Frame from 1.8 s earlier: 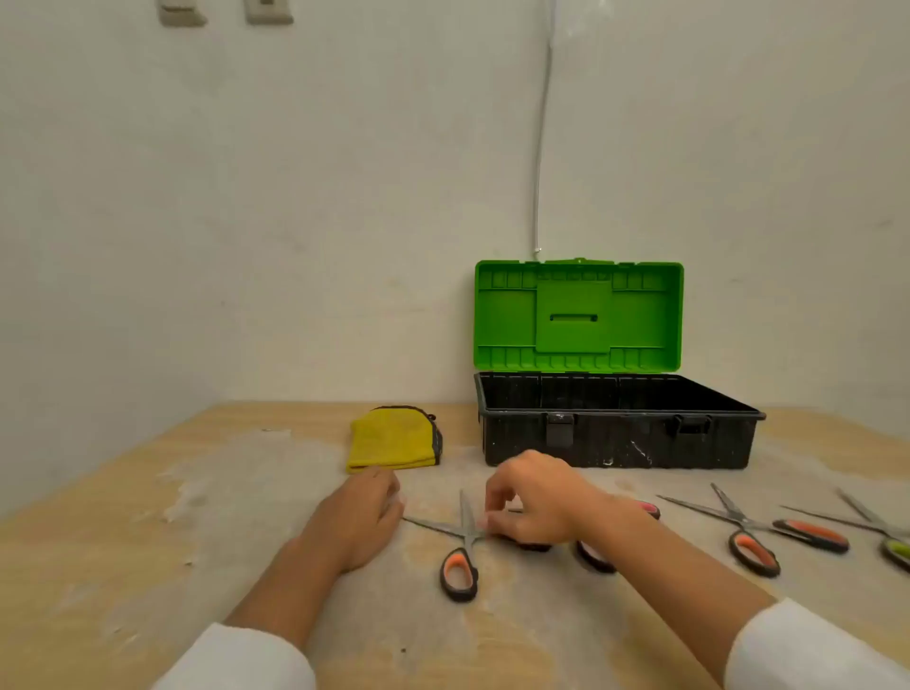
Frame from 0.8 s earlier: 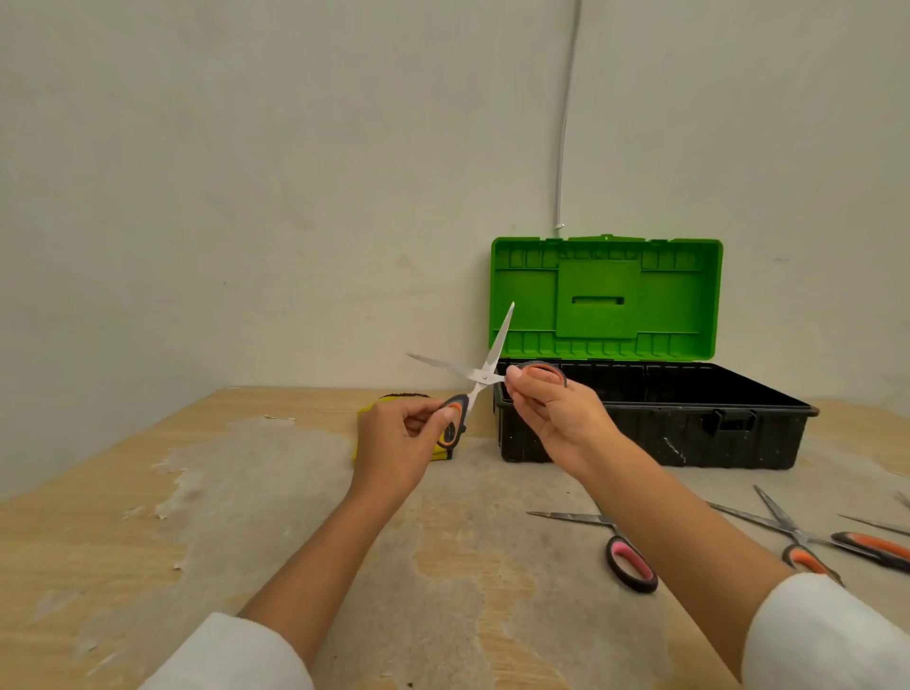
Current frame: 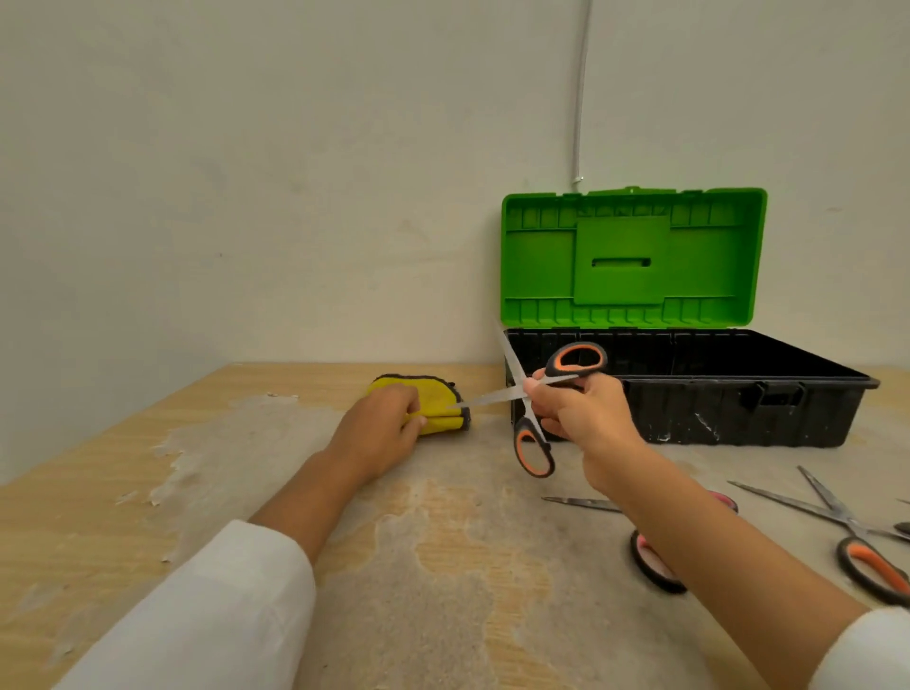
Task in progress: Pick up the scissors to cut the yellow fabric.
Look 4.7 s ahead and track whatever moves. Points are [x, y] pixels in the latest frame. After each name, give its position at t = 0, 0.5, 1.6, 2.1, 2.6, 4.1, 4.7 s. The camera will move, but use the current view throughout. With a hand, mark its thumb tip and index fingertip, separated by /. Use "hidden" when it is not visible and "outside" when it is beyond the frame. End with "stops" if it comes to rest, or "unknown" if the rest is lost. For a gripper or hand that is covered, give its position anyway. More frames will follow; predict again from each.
black and orange scissors: [523, 390] [523, 444] [511, 415] [514, 417] [584, 375] [526, 438] [542, 439]
yellow cloth with dark trim: [424, 404] [483, 479] [466, 487] [464, 490] [439, 462] [455, 515] [468, 514]
left hand: [423, 414]/[414, 414] [484, 440]/[473, 456] [510, 421]/[499, 427] [506, 426]/[503, 420] [432, 384]/[437, 388] [504, 428]/[503, 430] [517, 433]/[509, 432]
right hand: [526, 382]/[530, 379] [519, 436]/[523, 425] [512, 408]/[504, 403] [521, 410]/[515, 405] [586, 354]/[572, 365] [520, 404]/[535, 421] [529, 410]/[547, 430]

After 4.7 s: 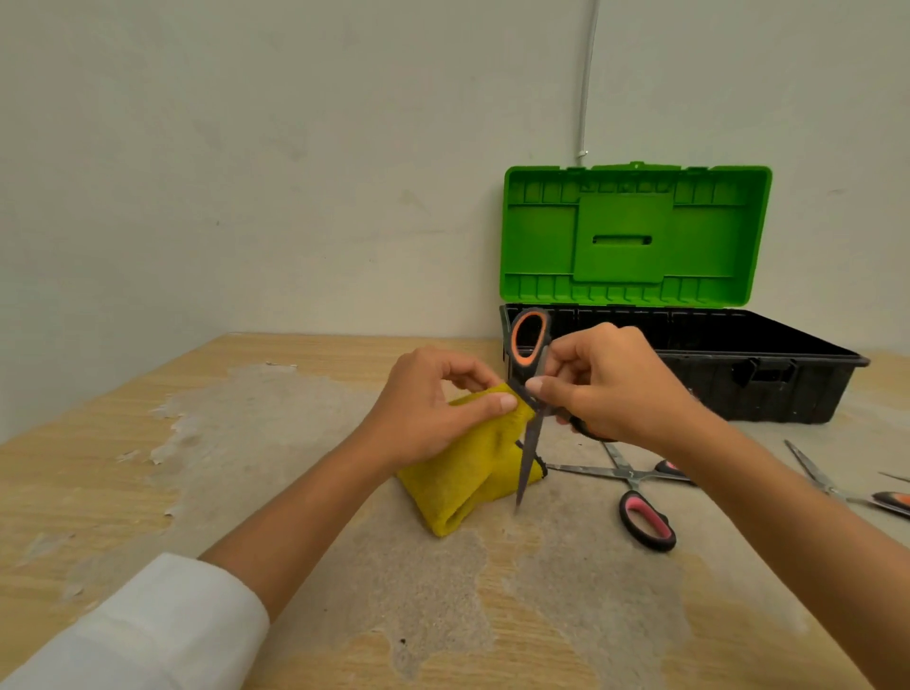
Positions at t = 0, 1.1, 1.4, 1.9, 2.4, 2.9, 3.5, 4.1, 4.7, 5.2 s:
black and orange scissors: [539, 405] [533, 381] [531, 372] [510, 389] [495, 390] [501, 387] [568, 374] [546, 413] [528, 419] [530, 412]
yellow cloth with dark trim: [466, 462] [449, 446] [450, 447] [452, 446] [453, 447] [452, 448] [440, 426] [465, 449] [474, 460] [469, 461]
left hand: [514, 399]/[506, 399] [466, 358]/[466, 370] [464, 360]/[466, 361] [478, 375]/[480, 374] [497, 372]/[477, 393] [501, 384]/[484, 388] [441, 334]/[437, 334] [494, 406]/[516, 395] [524, 410]/[513, 413] [530, 402]/[509, 409]
right hand: [527, 377]/[543, 397] [572, 355]/[542, 369] [536, 365]/[535, 359] [519, 381]/[514, 380] [499, 383]/[494, 378] [507, 375]/[501, 378] [565, 346]/[559, 370] [520, 376]/[545, 407] [510, 385]/[536, 409] [518, 380]/[538, 402]

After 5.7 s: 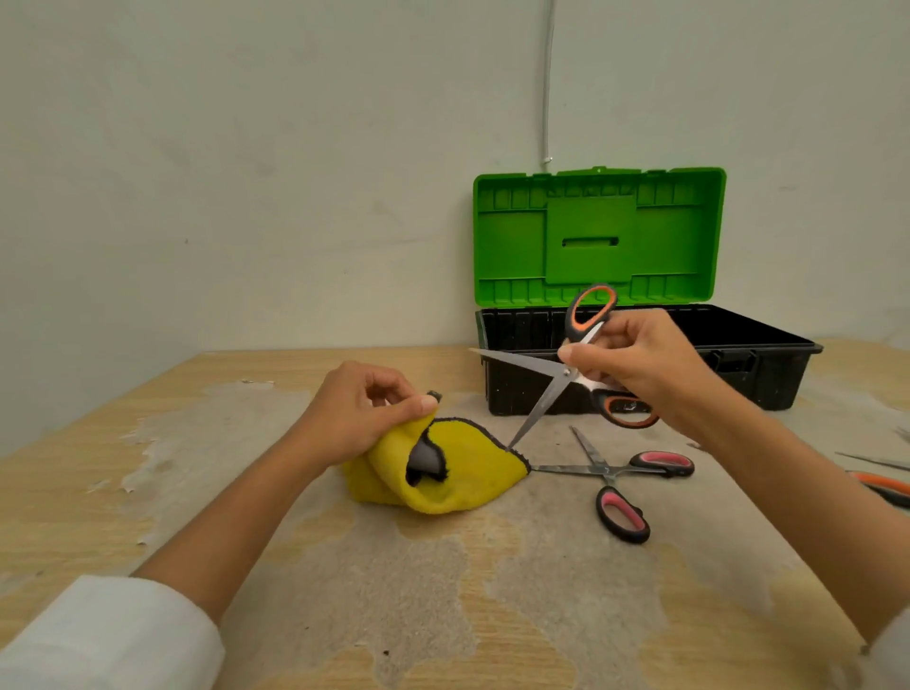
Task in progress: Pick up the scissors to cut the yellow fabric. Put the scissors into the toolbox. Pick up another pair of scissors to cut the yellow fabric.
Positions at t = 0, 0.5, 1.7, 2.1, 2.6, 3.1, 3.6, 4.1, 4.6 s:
black and orange scissors: [566, 374] [502, 360] [470, 326] [517, 309] [554, 354] [579, 354] hidden hidden hidden
black and pink scissors: [601, 469] [601, 469] [601, 469] [601, 469] [601, 469] [601, 469] [601, 469] [612, 456] [569, 370]
left hand: [438, 401]/[428, 414] [496, 407]/[496, 409] [469, 374]/[477, 356] [476, 411]/[469, 399] [485, 416]/[483, 399] [484, 420]/[484, 408] [540, 455]/[542, 451] [547, 459]/[541, 466] [528, 406]/[532, 412]
right hand: [555, 357]/[566, 352] [534, 344]/[558, 325] [490, 374]/[499, 355] [535, 322]/[549, 332] [586, 345]/[590, 343] [584, 344]/[582, 345] [603, 398]/[596, 408] [621, 456]/[622, 461] [573, 370]/[569, 384]

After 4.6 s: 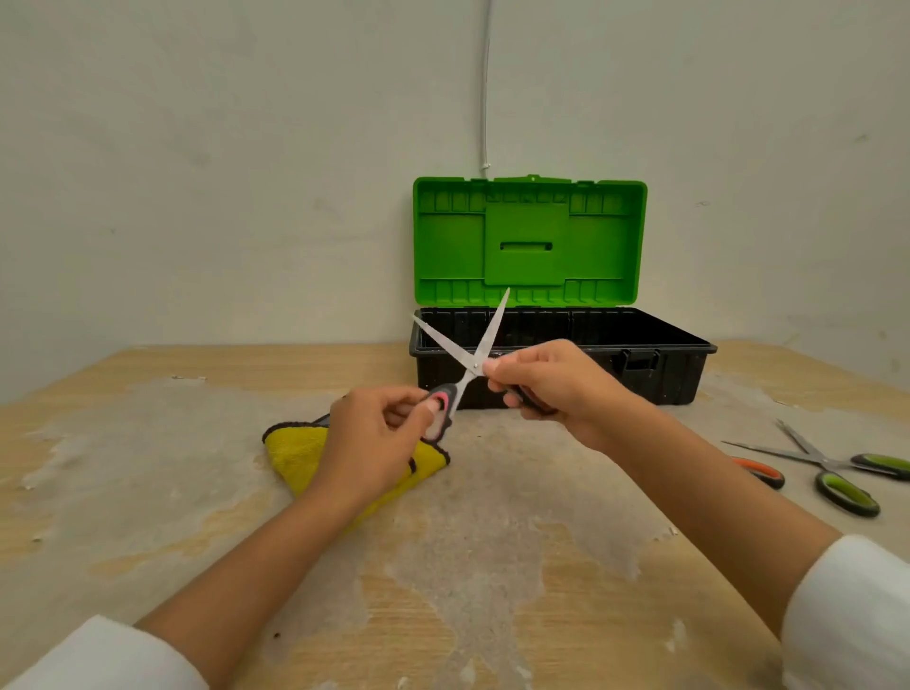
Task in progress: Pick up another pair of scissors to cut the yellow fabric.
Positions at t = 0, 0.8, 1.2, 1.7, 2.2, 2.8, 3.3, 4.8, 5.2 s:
yellow cloth with dark trim: [316, 458] [316, 458] [358, 486] [365, 438] [380, 440] [372, 455] [376, 451] [378, 436] [377, 455]
black and pink scissors: [476, 366] [448, 339] [458, 362] [463, 376] [439, 384] [416, 396] [416, 393] [459, 400] [443, 402]
left hand: [439, 399]/[444, 404] [410, 371]/[410, 363] [409, 484]/[388, 466] [360, 365]/[353, 368] [385, 403]/[404, 374] [410, 394]/[408, 409] [406, 390]/[401, 406] [397, 377]/[399, 381] [403, 400]/[413, 390]
right hand: [482, 366]/[480, 378] [450, 343]/[453, 339] [451, 362]/[461, 354] [456, 376]/[461, 363] [436, 388]/[439, 375] [415, 395]/[413, 385] [420, 391]/[420, 381] [442, 378]/[454, 388] [429, 379]/[444, 391]

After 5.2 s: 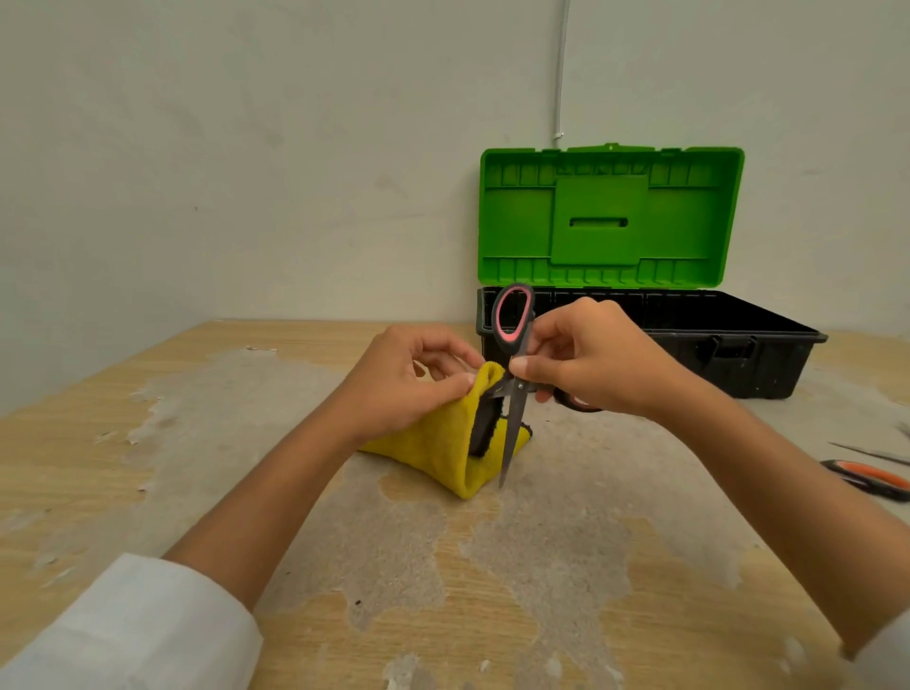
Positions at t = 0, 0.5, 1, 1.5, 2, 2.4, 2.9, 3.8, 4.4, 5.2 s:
yellow cloth with dark trim: [452, 434] [452, 441] [452, 442] [451, 439] [446, 433] [414, 421] [417, 429] [451, 430] [442, 420] [436, 426]
black and pink scissors: [519, 384] [512, 384] [511, 389] [512, 389] [546, 368] [493, 367] [494, 362] [505, 383] [491, 372] [492, 369]
left hand: [479, 379]/[490, 370] [497, 376]/[493, 384] [506, 383]/[485, 394] [508, 376]/[487, 392] [478, 368]/[465, 377] [430, 349]/[431, 379] [432, 353]/[438, 388] [470, 405]/[469, 399] [482, 372]/[480, 366] [485, 366]/[475, 377]
right hand: [506, 359]/[521, 372] [507, 354]/[521, 374] [510, 359]/[525, 377] [506, 359]/[523, 380] [547, 341]/[553, 358] [514, 404]/[484, 360] [507, 361]/[498, 346] [505, 374]/[503, 367] [489, 362]/[488, 364] [497, 352]/[497, 361]

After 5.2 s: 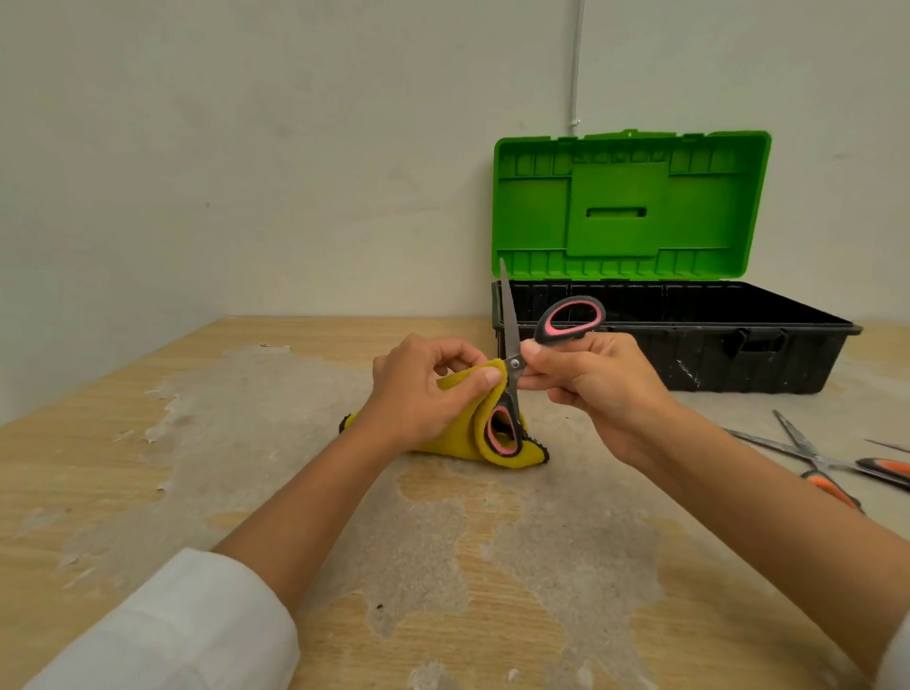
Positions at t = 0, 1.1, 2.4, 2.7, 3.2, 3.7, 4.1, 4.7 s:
yellow cloth with dark trim: [458, 424] [470, 422] [473, 427] [456, 427] [474, 449] stops
black and pink scissors: [513, 364] [547, 380] [538, 375] [575, 365] [554, 319] [520, 303] [504, 291] [499, 268]
left hand: [507, 362]/[495, 373] [485, 359]/[502, 354] [514, 368]/[503, 374] [471, 371]/[467, 373] [539, 393]/[538, 382] [496, 353]/[502, 356] [507, 350]/[516, 351] [496, 324]/[509, 324]
right hand: [518, 346]/[518, 357] [533, 345]/[554, 371] [536, 338]/[545, 362] [575, 343]/[584, 355] [566, 311]/[574, 295] [570, 310]/[549, 306] [541, 327]/[535, 317] [517, 331]/[525, 307]

